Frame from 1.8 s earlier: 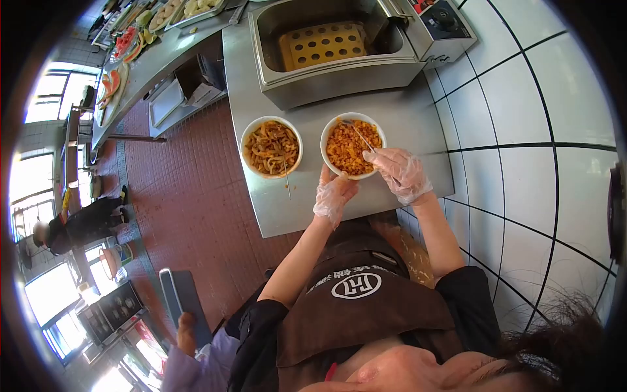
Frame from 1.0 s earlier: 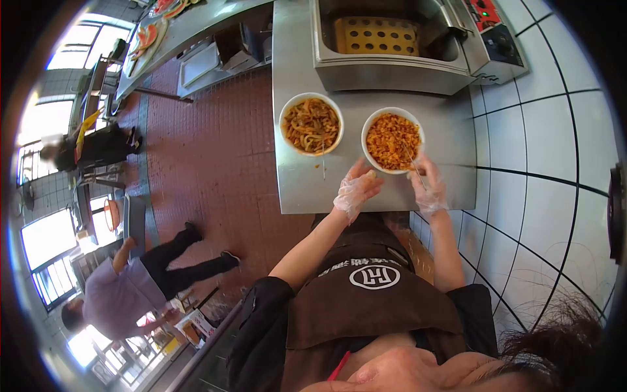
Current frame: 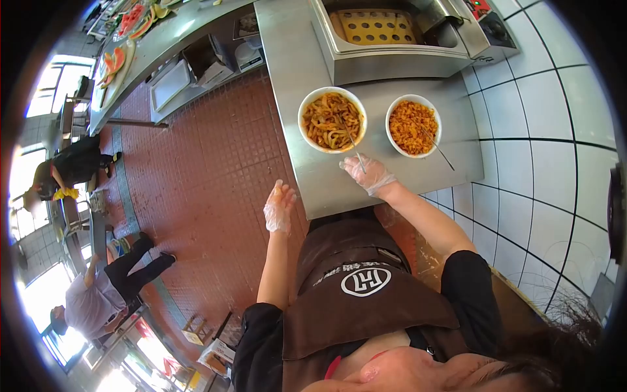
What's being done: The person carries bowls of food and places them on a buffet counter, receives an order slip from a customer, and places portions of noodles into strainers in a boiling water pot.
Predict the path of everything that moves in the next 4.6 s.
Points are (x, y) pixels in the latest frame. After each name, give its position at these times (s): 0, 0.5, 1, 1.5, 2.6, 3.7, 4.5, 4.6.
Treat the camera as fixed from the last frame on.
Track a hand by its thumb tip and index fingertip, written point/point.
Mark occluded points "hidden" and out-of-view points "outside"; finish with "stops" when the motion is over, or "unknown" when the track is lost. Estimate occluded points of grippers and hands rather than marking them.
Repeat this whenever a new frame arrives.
white bowl of shredded pickles: (332, 121) (332, 121) (332, 121) (332, 121) (332, 121) (324, 161) (304, 211) (303, 210)
white bowl of diced orange pickles: (412, 126) (412, 126) (412, 126) (412, 126) (412, 126) (412, 126) (407, 113) (408, 110)
left hand: (277, 189)/(279, 182) (271, 185)/(275, 179) (281, 192)/(284, 183) (344, 193)/(345, 186) (292, 150)/(286, 142) (300, 173)/(308, 156) (286, 230)/(284, 203) (285, 228)/(286, 201)
right hand: (352, 170)/(347, 164) (384, 151)/(381, 148) (409, 187)/(408, 180) (442, 158)/(440, 151) (393, 156)/(385, 147) (400, 171)/(385, 168) (429, 125)/(416, 122) (426, 124)/(415, 121)

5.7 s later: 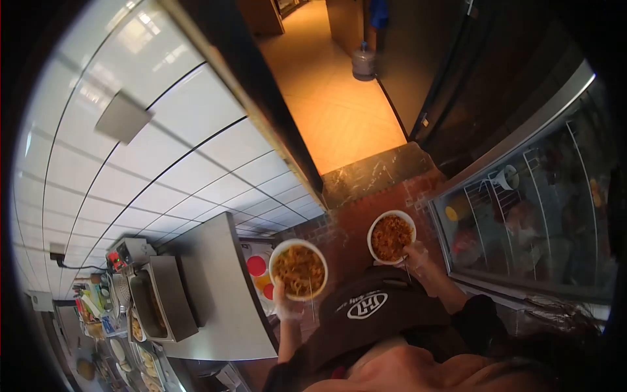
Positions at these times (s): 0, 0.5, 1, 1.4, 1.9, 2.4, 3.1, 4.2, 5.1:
white bowl of shredded pickles: (298, 269) (361, 133) (365, 86) (352, 85) (392, 221) outside outside (362, 336) (336, 268)
white bowl of diced orange pickles: (392, 237) (431, 162) (427, 99) (412, 131) (383, 183) (345, 246) (309, 350) (391, 259) (420, 273)
metal serving spoon: (407, 265) (440, 187) hidden hidden hidden (354, 231) hidden hidden hidden
left hand: (279, 282)/(285, 266) (353, 136)/(352, 134) (351, 85)/(356, 87) (347, 93)/(338, 95) (397, 235)/(376, 237) outside outside (356, 355)/(350, 335) (319, 277)/(327, 265)
right hand: (400, 254)/(399, 243) (440, 174)/(435, 173) (426, 103)/(424, 101) (353, 78)/(350, 79) (343, 167)/(339, 172) (337, 240)/(333, 245) (330, 336)/(324, 341) (403, 259)/(404, 258) (422, 289)/(421, 284)

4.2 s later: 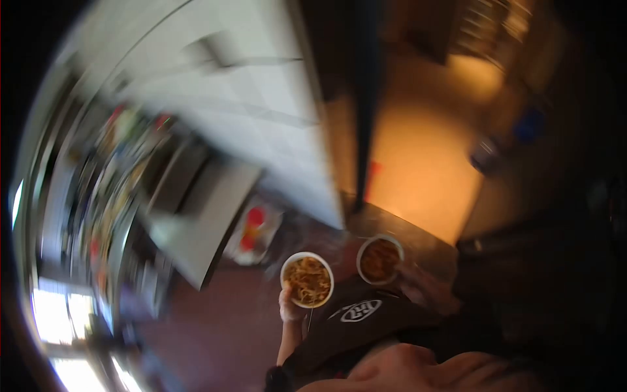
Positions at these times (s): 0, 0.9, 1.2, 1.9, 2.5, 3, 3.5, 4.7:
white bowl of shredded pickles: (307, 280) (339, 226) (334, 218) (364, 202) (399, 142) (491, 109) (520, 102) (593, 208)
white bowl of diced orange pickles: (380, 260) (388, 297) (401, 302) (413, 297) (463, 203) (501, 175) (537, 161) (569, 242)
metal serving spoon: hidden hidden (388, 316) (400, 305) (452, 217) hidden hidden hidden
left hand: (288, 288)/(300, 273) (322, 218)/(336, 217) (317, 214)/(329, 210) (351, 195)/(360, 193) (388, 135)/(393, 136) (484, 99)/(487, 104) (519, 94)/(518, 99) (596, 204)/(594, 210)
right hand: (388, 269)/(389, 269) (378, 309)/(381, 306) (391, 315)/(395, 309) (403, 306)/(406, 303) (458, 213)/(457, 214) (492, 182)/(494, 182) (532, 162)/(532, 163) (569, 235)/(567, 237)

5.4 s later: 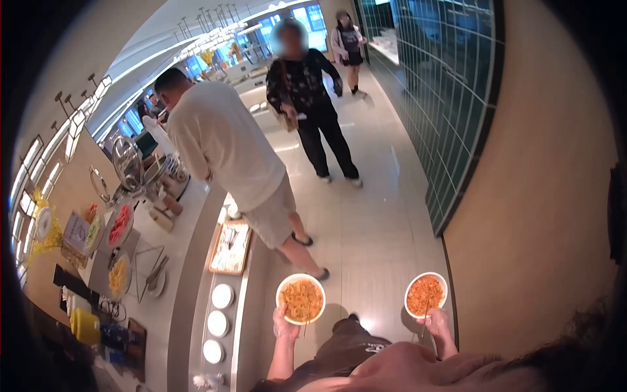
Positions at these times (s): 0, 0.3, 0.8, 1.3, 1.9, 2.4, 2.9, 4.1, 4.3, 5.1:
white bowl of shredded pickles: (301, 299) (333, 205) (372, 112) (365, 94) (366, 60) (360, 60) (369, 48) (380, 43) (383, 44) (389, 45)
white bowl of diced orange pickles: (426, 295) (427, 226) (426, 159) (412, 108) (400, 83) (386, 61) (389, 55) (396, 47) stops
metal serving spoon: (426, 314) hidden hidden hidden hidden (384, 59) (387, 53) (391, 44) stops
left hand: (285, 303)/(291, 294) (320, 213)/(328, 210) (361, 118)/(368, 120) (355, 100)/(359, 102) (360, 64)/(362, 66) (355, 63)/(357, 65) (364, 50)/(366, 52) (377, 44)/(379, 46) (381, 45)/(382, 47) (388, 46)/(389, 48)
right hand: (429, 313)/(426, 306) (432, 239)/(430, 235) (430, 167)/(430, 171) (414, 110)/(415, 114) (402, 85)/(403, 87) (387, 64)/(387, 65) (389, 57)/(389, 58) (392, 51)/(394, 53) (387, 51)/(390, 54) (387, 50)/(389, 52)

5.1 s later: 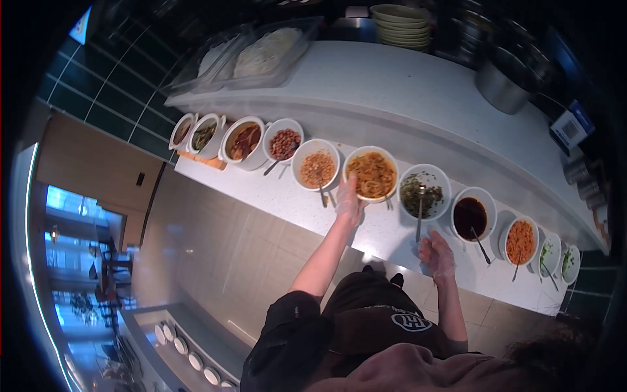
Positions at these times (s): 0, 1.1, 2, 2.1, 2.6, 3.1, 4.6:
white bowl of shredded pickles: (371, 173) (370, 149) (370, 149) (370, 149) (370, 149) (370, 149) hidden
white paper order slip: hidden hidden outside outside outside (415, 322) (133, 175)
left hand: (354, 176)/(354, 171) (323, 188)/(329, 192) (452, 288)/(456, 288) (462, 313)/(468, 308) (451, 334)/(456, 330) (311, 287)/(317, 284) (124, 222)/(124, 219)
right hand: (434, 243)/(433, 233) (419, 266)/(417, 259) outside outside outside (412, 320)/(412, 314) (139, 178)/(142, 176)

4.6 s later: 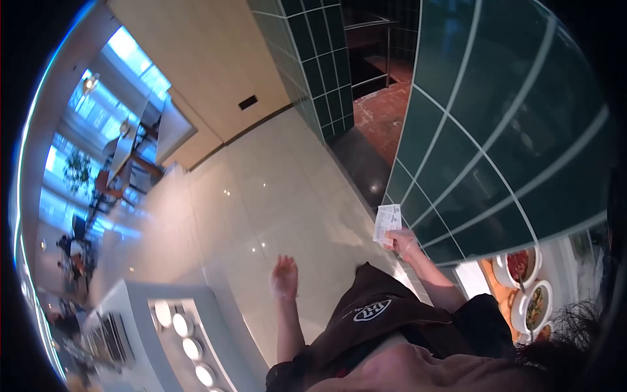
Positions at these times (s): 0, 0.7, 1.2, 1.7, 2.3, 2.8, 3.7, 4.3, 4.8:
white paper order slip: (388, 222) (379, 83) (431, 118) (470, 85) (517, 63) (554, 109) hidden hidden hidden
left hand: (277, 263)/(280, 257) (334, 80)/(339, 81) (367, 18)/(367, 18) (405, 17)/(407, 19) (513, 68)/(513, 72) (551, 107)/(551, 108) (593, 194)/(592, 200) (601, 243)/(598, 250) (602, 271)/(596, 277)
right hand: (387, 234)/(386, 229) (375, 92)/(378, 91) (423, 131)/(426, 132) (460, 95)/(462, 97) (511, 69)/(512, 71) (557, 117)/(557, 118) (574, 178)/(572, 181) (592, 197)/(592, 202) unknown

